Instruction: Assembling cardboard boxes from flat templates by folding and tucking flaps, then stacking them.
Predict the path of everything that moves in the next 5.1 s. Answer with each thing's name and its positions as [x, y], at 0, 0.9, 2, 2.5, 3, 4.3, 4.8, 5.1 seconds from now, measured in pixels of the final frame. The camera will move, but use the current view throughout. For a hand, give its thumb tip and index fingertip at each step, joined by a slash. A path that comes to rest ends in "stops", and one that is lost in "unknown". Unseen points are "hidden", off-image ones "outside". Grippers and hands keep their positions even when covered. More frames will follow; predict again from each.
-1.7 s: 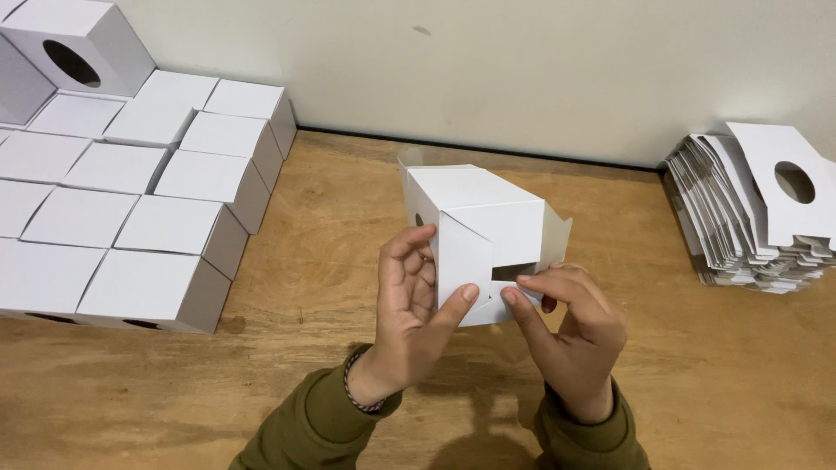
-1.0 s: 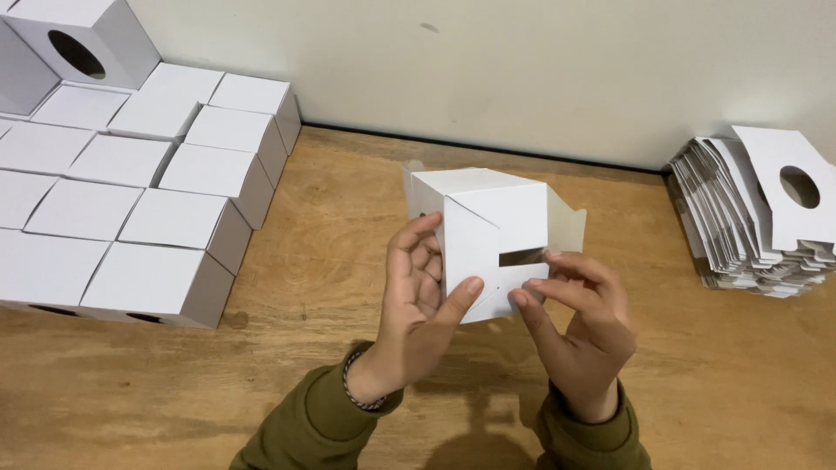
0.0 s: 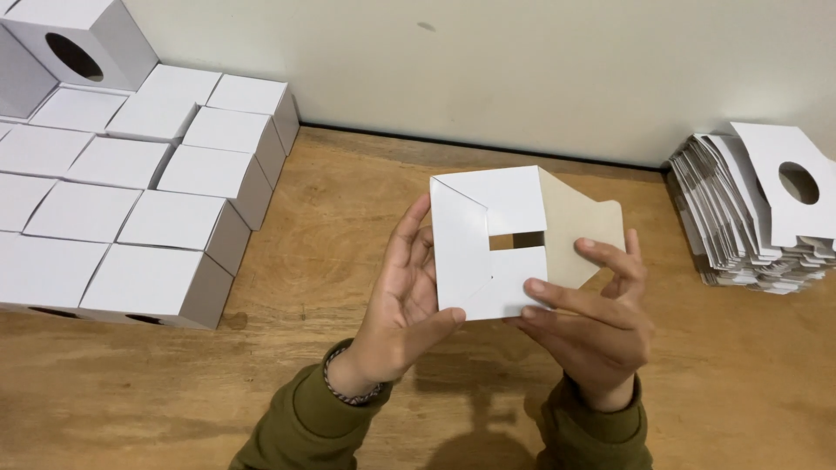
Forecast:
white cardboard box with oval window: [491, 243] [472, 234] [522, 303] [528, 316] [528, 318] [522, 317] [530, 325] [530, 322]
left hand: [467, 306]/[421, 196] [462, 290]/[395, 205] [473, 346]/[505, 271] [486, 369]/[515, 288] [497, 375]/[522, 303] [490, 365]/[521, 309] [500, 375]/[520, 316] [485, 377]/[506, 310]
right hand: [518, 320]/[525, 318] [600, 281]/[686, 224] [577, 311]/[581, 287] [571, 332]/[575, 312] [551, 312]/[564, 309] [545, 315]/[552, 316] [561, 334]/[550, 324] [571, 445]/[591, 300]

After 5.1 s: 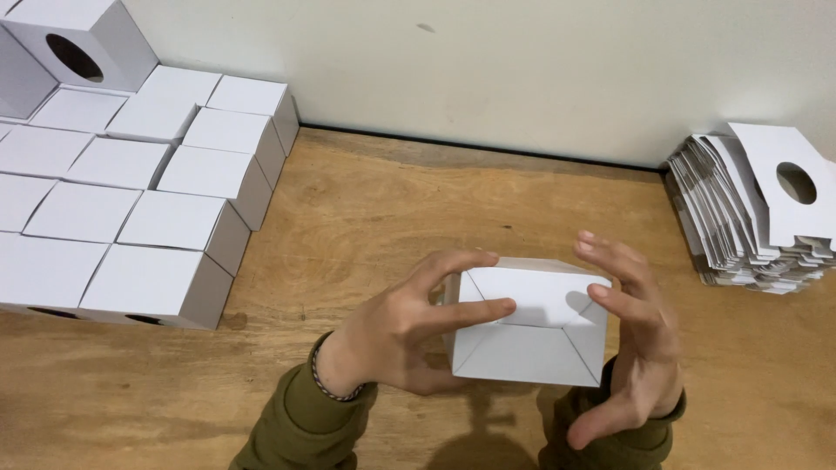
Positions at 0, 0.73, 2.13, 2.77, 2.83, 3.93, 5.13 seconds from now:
white cardboard box with oval window: [530, 321] [502, 262] [540, 259] [531, 274] [531, 281] [519, 308] [492, 261]
left hand: [485, 376]/[507, 309] [471, 330]/[453, 252] [531, 326]/[501, 244] [516, 360]/[514, 235] [512, 368]/[516, 240] [463, 336]/[404, 174] [455, 249]/[446, 198]
right hand: [571, 444]/[591, 299] [554, 354]/[627, 249] [585, 285]/[599, 256] [609, 329]/[629, 258] [613, 333]/[636, 269] [581, 277]/[590, 250] [530, 284]/[557, 221]

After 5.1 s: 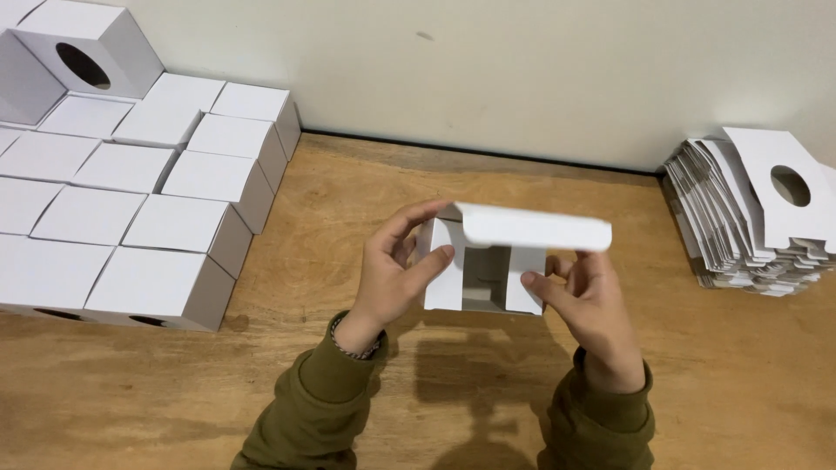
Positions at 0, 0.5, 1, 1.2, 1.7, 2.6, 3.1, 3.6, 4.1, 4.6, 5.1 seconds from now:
white cardboard box with oval window: [491, 261] [507, 265] [507, 263] [507, 268] [507, 274] [497, 268] [489, 264] [492, 275] [495, 287] [485, 287] [481, 286]
left hand: [454, 248]/[446, 199] [446, 257]/[459, 204] [467, 263]/[469, 210] [450, 249]/[464, 208] [470, 329]/[449, 196] [470, 323]/[443, 189] [469, 318]/[434, 185] [482, 331]/[477, 219] [485, 344]/[501, 254] [486, 344]/[498, 291] [483, 342]/[489, 301]
right hand: [529, 283]/[555, 222] [537, 286]/[535, 284] [526, 278]/[538, 236] [543, 277]/[546, 246] [542, 298]/[553, 231] [566, 301]/[568, 291] [559, 298]/[560, 294] [553, 317]/[528, 300] [533, 320]/[513, 313] [519, 332]/[492, 315] [511, 347]/[484, 317]

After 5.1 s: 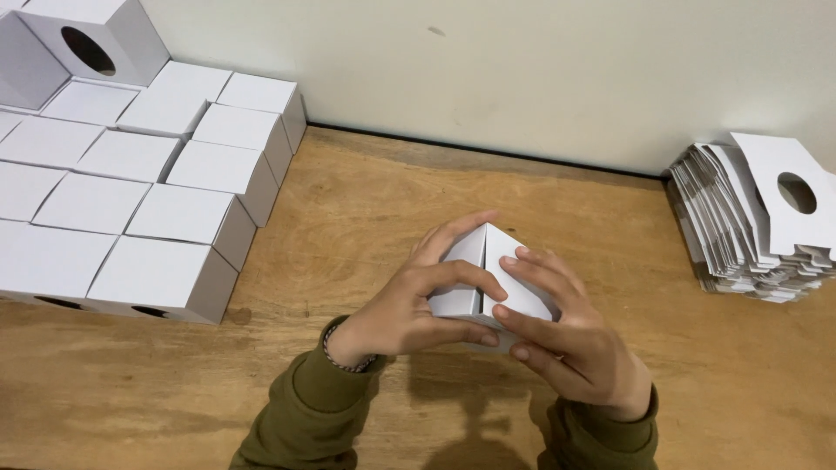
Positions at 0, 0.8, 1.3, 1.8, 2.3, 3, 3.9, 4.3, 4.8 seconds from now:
white cardboard box with oval window: [491, 285] [515, 285] [517, 300] [522, 301] [522, 301] [526, 311] [499, 296] [475, 223] [474, 268]
left hand: [493, 341]/[500, 301] [497, 300]/[488, 258] [498, 304]/[484, 257] [499, 320]/[484, 288] [501, 323]/[482, 298] [500, 364]/[479, 370] [476, 295]/[483, 265] [438, 228]/[422, 212] [393, 252]/[387, 195]
right hand: [520, 348]/[494, 316] [514, 322]/[531, 279] [527, 312]/[540, 283] [531, 322]/[545, 301] [531, 327]/[540, 308] [542, 289]/[542, 265] [532, 289]/[535, 268] [595, 267]/[583, 207] [521, 297]/[546, 230]

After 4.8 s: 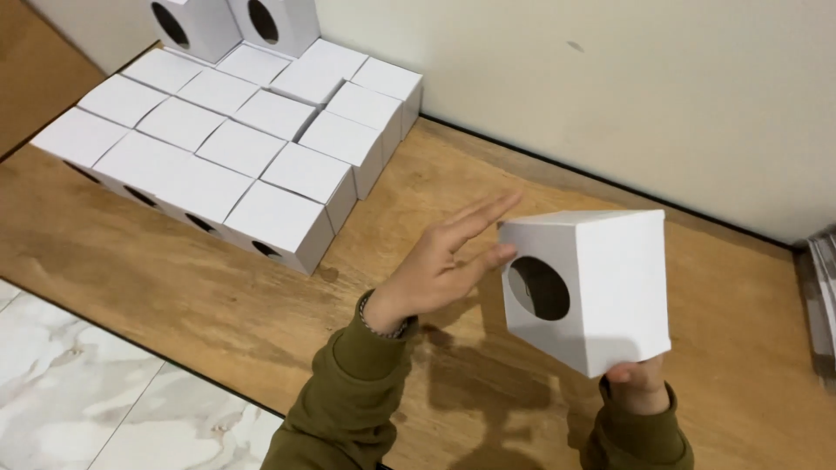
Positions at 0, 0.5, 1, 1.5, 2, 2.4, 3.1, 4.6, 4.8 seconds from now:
white cardboard box with oval window: [584, 287] [376, 101] [244, 24] [249, 31] stops
white cardboard box template with oval window: outside outside outside outside outside outside outside [697, 221] [713, 219]
left hand: [512, 251]/[522, 195] [316, 114]/[313, 99] [203, 32]/[197, 18] [209, 45]/[206, 38] [231, 81]/[231, 87] [577, 169]/[573, 168] outside [539, 310]/[582, 253] [582, 303]/[608, 214]
right hand: [621, 329]/[664, 270] [424, 110]/[426, 98] [256, 17]/[278, 18] [244, 26]/[278, 28] [362, 70]/[366, 61] [665, 224]/[670, 215] outside [593, 290]/[720, 217] [641, 316]/[712, 218]

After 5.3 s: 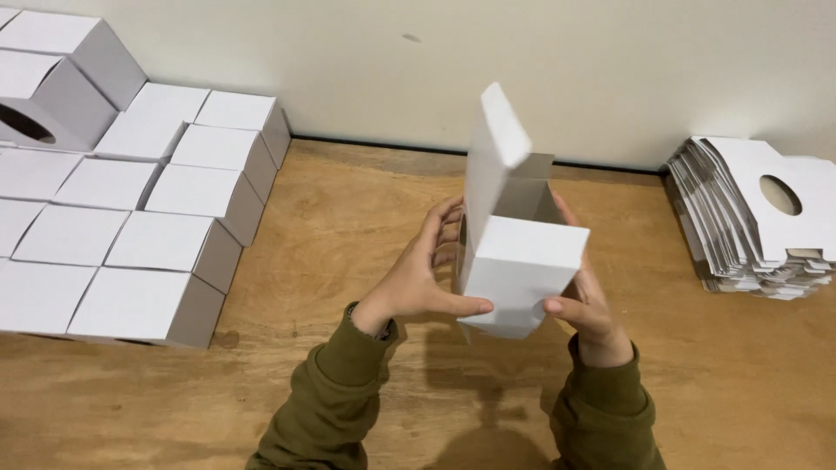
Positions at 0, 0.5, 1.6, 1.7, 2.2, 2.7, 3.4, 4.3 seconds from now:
white cardboard box template with oval window: [516, 242] [496, 250] [455, 225] [458, 222] [458, 204] [461, 219] [472, 240] [480, 258]
left hand: [487, 317]/[464, 195] [461, 319]/[438, 205] [464, 232]/[454, 217] [479, 272]/[463, 232] [457, 243]/[437, 237] [474, 265]/[457, 258] [485, 288]/[456, 259] [500, 300]/[459, 278]
right hand: [538, 306]/[554, 196] [522, 343]/[546, 227] [490, 270]/[496, 213] [501, 266]/[503, 214] [535, 270]/[529, 212] [525, 262]/[541, 218] [534, 264]/[506, 250] [550, 256]/[549, 262]

